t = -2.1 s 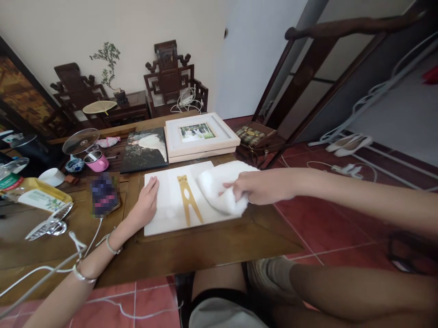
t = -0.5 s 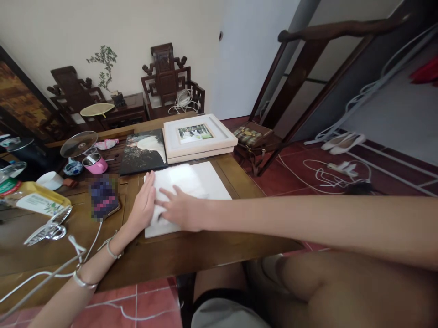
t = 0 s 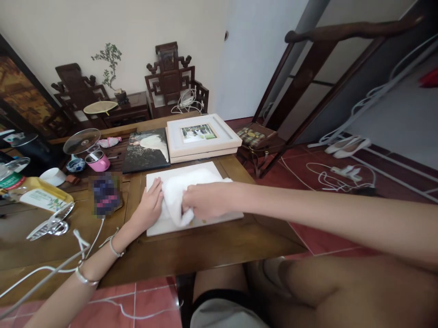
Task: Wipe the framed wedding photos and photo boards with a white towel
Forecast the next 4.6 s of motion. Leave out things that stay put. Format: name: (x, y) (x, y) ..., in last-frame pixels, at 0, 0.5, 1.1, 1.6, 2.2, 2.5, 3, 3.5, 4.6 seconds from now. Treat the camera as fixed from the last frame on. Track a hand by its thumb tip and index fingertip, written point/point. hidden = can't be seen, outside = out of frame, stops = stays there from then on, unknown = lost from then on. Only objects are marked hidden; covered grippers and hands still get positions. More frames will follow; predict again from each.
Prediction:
white folded towel: (190, 193) (173, 174) (228, 170) (241, 196) (238, 188) (250, 210) (229, 191) (227, 185) (215, 191)
left hand: (162, 194)/(164, 182) (168, 195)/(173, 182) (168, 196)/(170, 183) (173, 196)/(175, 183) (170, 197)/(172, 183) (171, 197)/(173, 183) (170, 197)/(172, 183) stops
right hand: (197, 210)/(187, 217) (164, 181)/(161, 189) (234, 177)/(217, 183) (261, 210)/(247, 220) (252, 202)/(232, 212) (271, 225)/(249, 238) (242, 221)/(230, 222) (236, 211)/(223, 210) (210, 219)/(197, 211)

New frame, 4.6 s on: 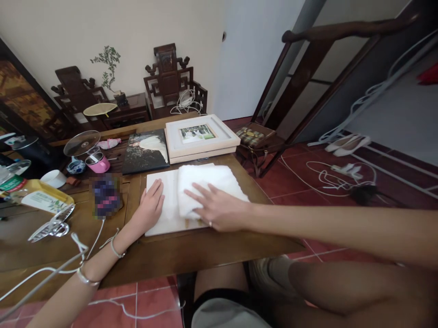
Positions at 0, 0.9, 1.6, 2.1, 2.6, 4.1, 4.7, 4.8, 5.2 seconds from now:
white folded towel: (208, 190) (205, 206) (194, 177) (203, 210) (195, 200) (181, 217) (185, 180) (180, 177) (165, 178)
left hand: (163, 196)/(166, 184) (164, 195)/(167, 183) (165, 197)/(167, 185) (165, 196)/(167, 183) (163, 195)/(166, 183) (154, 184)/(156, 174) (163, 195)/(167, 183) (164, 196)/(167, 183) (161, 196)/(165, 188)
right hand: (203, 217)/(192, 210) (193, 240)/(182, 227) (186, 197)/(174, 189) (191, 242)/(180, 234) (195, 227)/(177, 221) (184, 245)/(173, 243) (170, 186)/(165, 189) (162, 181)/(159, 185) (149, 181)/(148, 187)

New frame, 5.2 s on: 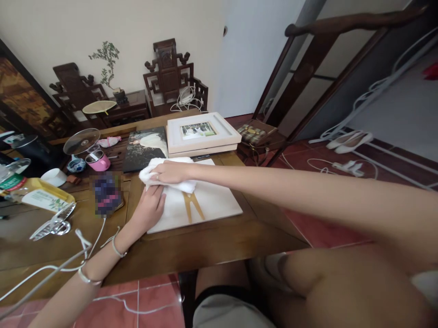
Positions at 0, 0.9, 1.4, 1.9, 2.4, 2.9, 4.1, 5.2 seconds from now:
white folded towel: (169, 174) (221, 193) (223, 190) (216, 169) (223, 220) (202, 174) (194, 192) (196, 199)
left hand: (164, 194)/(168, 185) (169, 194)/(171, 183) (170, 193)/(171, 181) (172, 194)/(173, 182) (175, 193)/(176, 181) (169, 195)/(172, 181) (165, 196)/(169, 181) (164, 194)/(169, 182)
right hand: (152, 178)/(151, 184) (231, 220)/(224, 222) (222, 217)/(216, 215) (211, 190)/(201, 186) (219, 261)/(210, 251) (188, 189)/(180, 186) (186, 219)/(177, 214) (194, 225)/(186, 224)

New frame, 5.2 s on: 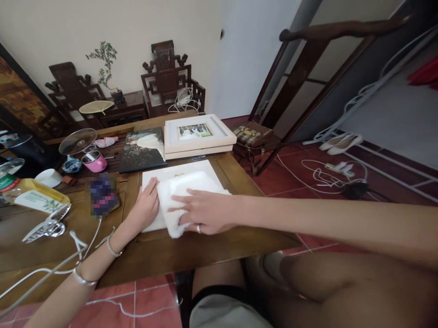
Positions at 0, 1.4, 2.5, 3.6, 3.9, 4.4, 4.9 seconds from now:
white folded towel: (188, 200) (180, 176) (225, 200) (222, 180) (225, 176) (221, 181) (228, 195)
left hand: (158, 195)/(163, 183) (158, 186)/(161, 176) (168, 195)/(168, 183) stops
right hand: (186, 226)/(178, 224) (177, 186)/(167, 185) (242, 214)/(228, 227) (233, 196)/(219, 199) (235, 196)/(214, 197) (230, 200)/(206, 196) (232, 224)/(209, 216)

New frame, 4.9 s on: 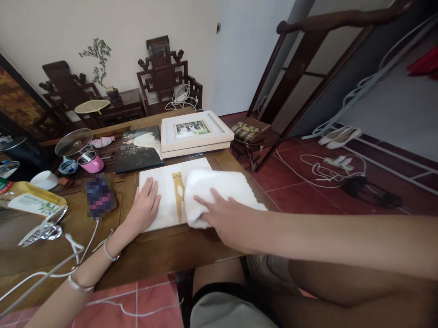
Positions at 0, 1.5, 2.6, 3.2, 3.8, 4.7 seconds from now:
white folded towel: (220, 197) (206, 173) (207, 175) (193, 210) (194, 176) (192, 171)
right hand: (224, 228)/(201, 219) (218, 188)/(200, 192) (211, 195)/(193, 190) (204, 239)/(188, 241) (194, 196)/(179, 193) (192, 186)/(178, 186)

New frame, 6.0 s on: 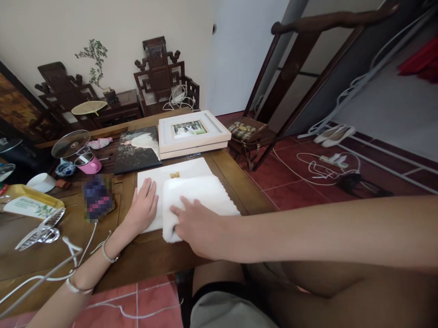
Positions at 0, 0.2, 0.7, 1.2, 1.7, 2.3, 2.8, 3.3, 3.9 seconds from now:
white folded towel: (196, 206) (195, 202) (189, 186) (187, 197) (177, 192) (177, 178) (172, 171) (177, 169) (171, 172)
right hand: (193, 239)/(184, 233) (190, 230)/(181, 226) (188, 210)/(177, 206) (187, 218)/(178, 218) (180, 219)/(170, 218) (180, 192)/(169, 197) (165, 177)/(162, 182) (173, 170)/(166, 176) (168, 174)/(165, 177)

